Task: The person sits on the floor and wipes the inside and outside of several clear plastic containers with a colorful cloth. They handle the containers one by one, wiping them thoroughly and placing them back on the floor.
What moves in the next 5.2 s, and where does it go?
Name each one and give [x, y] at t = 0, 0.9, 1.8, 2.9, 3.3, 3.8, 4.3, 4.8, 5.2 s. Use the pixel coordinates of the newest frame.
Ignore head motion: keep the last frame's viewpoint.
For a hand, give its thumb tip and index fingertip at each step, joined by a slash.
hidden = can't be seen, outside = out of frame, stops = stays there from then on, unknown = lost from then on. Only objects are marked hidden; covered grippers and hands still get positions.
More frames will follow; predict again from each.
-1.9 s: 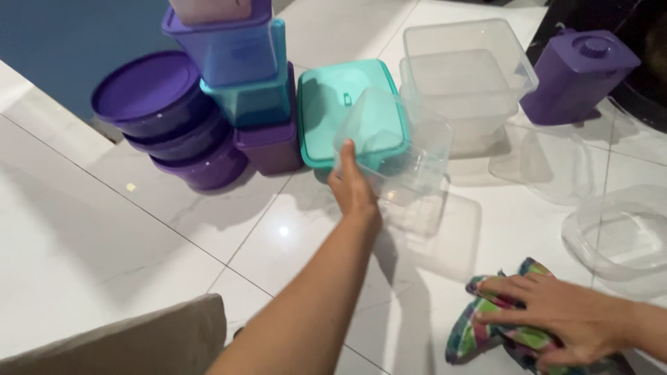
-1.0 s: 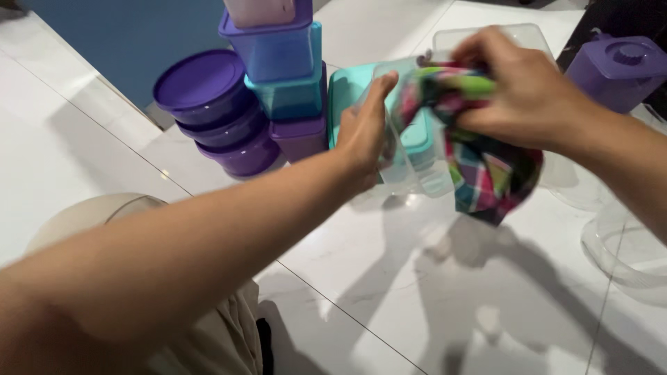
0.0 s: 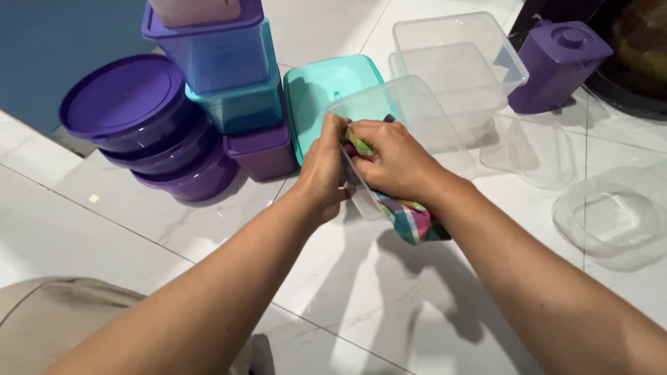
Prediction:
clear rectangular plastic container: [401, 138] [359, 110] [353, 107] [345, 95] [348, 94] [343, 90] [341, 82] [349, 92] [365, 85]
colorful plaid cloth: [401, 198] [366, 126] [401, 156] [350, 145] [350, 149] [345, 121] [350, 102] [359, 120] [347, 140]
left hand: [342, 118]/[363, 137] [307, 90]/[317, 97] [287, 59]/[291, 63] [296, 60]/[276, 66] [300, 60]/[286, 63] [325, 61]/[291, 60] [286, 40]/[295, 62] [301, 51]/[292, 60] [294, 62]/[329, 60]
right hand: [362, 156]/[352, 142] [384, 142]/[368, 79] [370, 163]/[352, 153] [349, 152]/[322, 99] [347, 150]/[313, 93] [350, 119]/[335, 81] [359, 138]/[330, 105] [376, 141]/[359, 113] [334, 149]/[328, 114]

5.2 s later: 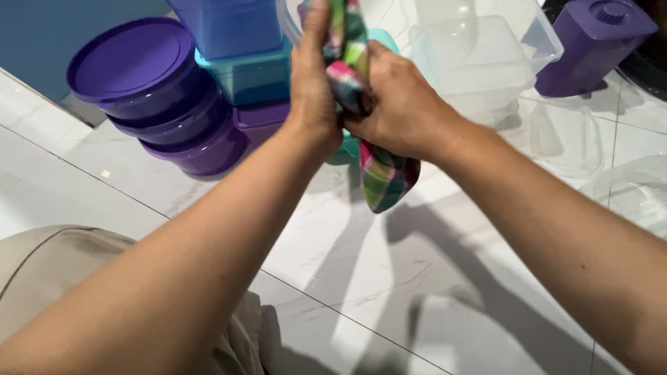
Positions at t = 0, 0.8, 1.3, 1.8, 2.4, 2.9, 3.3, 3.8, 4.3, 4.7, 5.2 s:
clear rectangular plastic container: [388, 52] [379, 63] [380, 50] [360, 46] [374, 56] [389, 68] [387, 101] [366, 64] [382, 99] [394, 102] [399, 97]
colorful plaid cloth: [365, 109] [376, 94] [367, 87] [419, 59] [460, 53] [460, 53] [420, 63] [408, 85] [486, 79] [522, 53] [467, 88]
left hand: [313, 18]/[350, 27] [326, 12]/[315, 24] [320, 4]/[321, 23] [323, 31]/[318, 57] [344, 41]/[312, 66] [363, 51]/[319, 47] [379, 83]/[322, 57] [339, 9]/[291, 35] [356, 28]/[341, 49] [367, 47]/[375, 68] [397, 65]/[418, 48]
right hand: [350, 119]/[346, 81] [393, 118]/[383, 84] [364, 119]/[362, 78] [426, 84]/[414, 37] [460, 43]/outside [451, 33]/outside [428, 75]/[389, 26] [404, 104]/[379, 50] [453, 66]/[439, 23] outside [439, 27]/[454, 13]

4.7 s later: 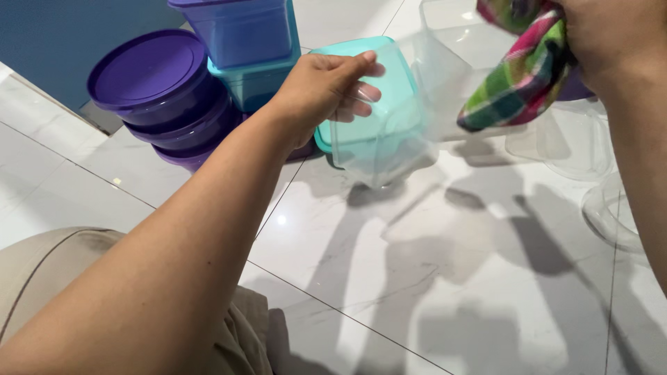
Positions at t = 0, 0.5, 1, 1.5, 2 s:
clear rectangular plastic container: [396, 109] [401, 105] [378, 78] [392, 91] [365, 56]
colorful plaid cloth: [521, 63] [468, 96] [421, 92] [423, 91] [438, 80]
left hand: [371, 56]/[378, 76] [400, 74]/[420, 58] [336, 71]/[344, 49] [359, 63]/[370, 54] [320, 56]/[325, 29]
right hand: [520, 2]/outside [441, 37]/[455, 24] [414, 78]/[415, 65] [415, 60]/[416, 48] [414, 109]/[446, 60]

